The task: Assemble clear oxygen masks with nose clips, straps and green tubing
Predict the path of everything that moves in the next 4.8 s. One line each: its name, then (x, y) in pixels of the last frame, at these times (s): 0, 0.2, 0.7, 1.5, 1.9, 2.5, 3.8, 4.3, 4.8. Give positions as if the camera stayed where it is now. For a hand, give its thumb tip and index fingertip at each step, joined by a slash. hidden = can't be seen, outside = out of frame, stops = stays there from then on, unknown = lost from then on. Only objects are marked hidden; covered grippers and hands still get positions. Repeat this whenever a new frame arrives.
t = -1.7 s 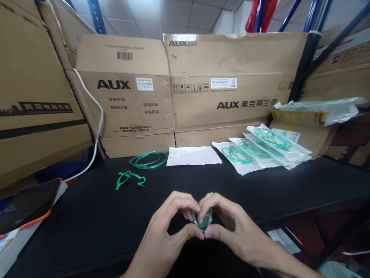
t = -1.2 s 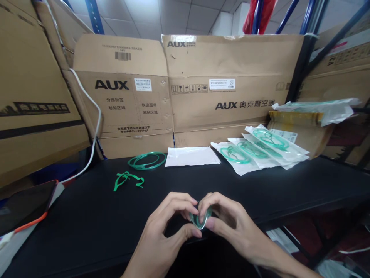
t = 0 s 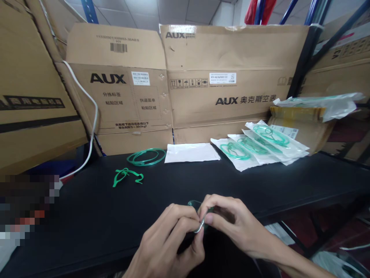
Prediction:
clear oxygen mask with metal nose clip: (198, 214) (198, 216) (196, 214) (202, 218) (203, 221) (204, 225) (211, 191) (214, 188) (208, 182)
green elastic strap: (127, 176) (127, 176) (127, 176) (127, 176) (127, 176) (127, 176) (131, 178) (160, 184) (150, 182)
left hand: (192, 225)/(203, 234) (192, 230)/(203, 238) (190, 224)/(197, 236) (195, 227)/(197, 206) (191, 218)/(200, 214) (187, 221)/(201, 239) (139, 196)/(153, 189) (197, 198)/(202, 203) (190, 190)/(195, 191)
right hand: (200, 215)/(200, 226) (200, 218)/(201, 227) (199, 220)/(200, 228) (209, 233)/(208, 223) (202, 239)/(209, 231) (201, 243)/(210, 234) (210, 198)/(201, 176) (212, 186)/(210, 181) (215, 177)/(213, 181)

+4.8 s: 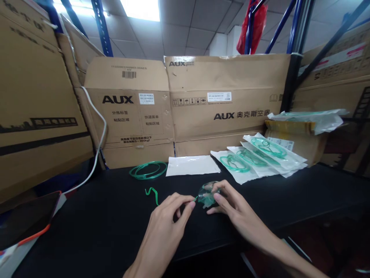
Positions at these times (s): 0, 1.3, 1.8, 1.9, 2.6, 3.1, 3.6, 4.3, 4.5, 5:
clear oxygen mask with metal nose clip: (209, 195) (209, 208) (211, 216) (212, 218) (214, 210) (217, 206) (214, 212) (213, 213) (212, 212) (209, 208)
green elastic strap: (156, 195) (159, 194) (162, 194) (163, 194) (162, 196) (193, 211) (195, 224) stops
left hand: (192, 204)/(197, 205) (192, 206)/(197, 206) (194, 210)/(200, 212) (195, 211)/(201, 215) (192, 212)/(198, 211) (194, 213)/(198, 210) (206, 218)/(210, 209) (201, 217)/(206, 211) (200, 217)/(205, 211) (202, 218)/(207, 215)
right hand: (215, 190)/(214, 195) (208, 216)/(204, 203) (213, 204)/(206, 205) (211, 207)/(205, 204) (213, 204)/(211, 209) (213, 200)/(212, 205) (211, 211)/(208, 214) (213, 205)/(212, 211) (217, 201)/(217, 207) (207, 216)/(209, 214)

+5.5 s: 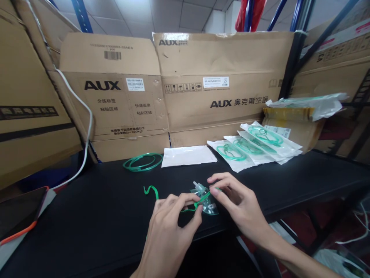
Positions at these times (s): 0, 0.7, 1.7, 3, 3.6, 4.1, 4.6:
clear oxygen mask with metal nose clip: (205, 200) (197, 202) (210, 183) (203, 196) (203, 197) (204, 197) (204, 200)
green elastic strap: (188, 208) (170, 211) (170, 187) (191, 219) stops
left hand: (195, 206)/(200, 202) (178, 199)/(181, 187) (142, 176)/(140, 176) (188, 191)/(185, 193) (190, 193)/(186, 195) stops
right hand: (213, 189)/(213, 194) (200, 204)/(192, 195) (207, 189)/(203, 175) (197, 211)/(199, 199) (198, 209)/(198, 196) (198, 209)/(198, 194) (198, 215)/(198, 196)

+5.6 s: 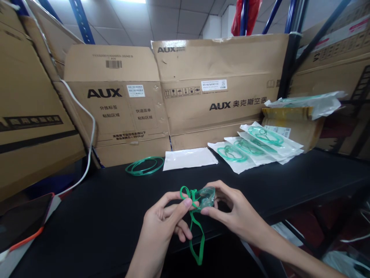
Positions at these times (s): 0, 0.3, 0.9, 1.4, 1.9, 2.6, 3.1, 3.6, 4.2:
clear oxygen mask with metal nose clip: (206, 199) (205, 195) (198, 192) (197, 192) (198, 193) (199, 198) (201, 197) (194, 200) (195, 196)
green elastic strap: (194, 220) (196, 222) (197, 223) (197, 222) (196, 221) (190, 221) (193, 221) (189, 219) (186, 216)
left hand: (193, 198)/(188, 201) (199, 202)/(193, 206) (202, 202)/(192, 208) (204, 208)/(191, 202) (201, 205)/(191, 209) (194, 206)/(192, 209) (196, 210)/(196, 212) (189, 200)/(185, 207) (188, 198)/(184, 203)
right hand: (200, 211)/(202, 196) (201, 206)/(203, 195) (205, 206)/(199, 207) (205, 205)/(198, 207) (204, 206)/(199, 211) (203, 217)/(208, 221) (203, 209)/(203, 215) (213, 241)/(215, 250) (215, 231)/(218, 241)

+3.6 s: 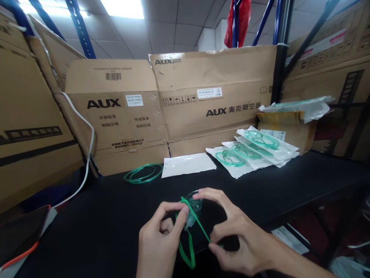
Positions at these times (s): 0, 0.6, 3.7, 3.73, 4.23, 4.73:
clear oxygen mask with metal nose clip: (193, 208) (194, 203) (213, 202) stops
green elastic strap: (188, 228) (185, 225) (199, 197) stops
left hand: (187, 208)/(184, 215) (186, 205)/(183, 211) (154, 211)/(153, 215) (154, 212)/(153, 216) (156, 210)/(153, 213) (160, 212)/(159, 209)
right hand: (213, 249)/(215, 259) (214, 239)/(217, 250) unknown

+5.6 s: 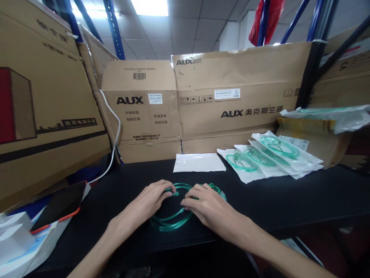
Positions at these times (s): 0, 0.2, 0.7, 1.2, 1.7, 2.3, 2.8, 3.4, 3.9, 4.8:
clear oxygen mask with metal nose clip: (221, 196) (221, 196) (217, 206) (223, 196) (218, 200) (213, 205) (211, 213) (215, 211) (213, 211) (212, 213)
green elastic strap: (214, 188) (214, 188) (206, 194) (208, 192) (228, 173) (231, 191) (227, 193) (228, 193) (226, 194) (224, 194)
coiled green tubing: (172, 207) (173, 212) (176, 207) (180, 203) (180, 203) (182, 200) (184, 201) stops
left hand: (171, 192)/(175, 193) (171, 193)/(176, 188) (188, 227)/(189, 224) (191, 221)/(190, 218) (190, 217)/(191, 218) (191, 221)/(197, 216) (192, 217)/(198, 212) (192, 216)/(200, 212) (191, 217)/(199, 214) (192, 216)/(197, 219)
right hand: (190, 207)/(182, 213) (184, 215)/(185, 219) (214, 191)/(217, 198) (215, 197)/(214, 186) (243, 188)/(218, 179) (212, 219)/(204, 202) (209, 227)/(201, 205) (206, 224)/(206, 207) (205, 225)/(203, 209) (203, 224)/(202, 209)

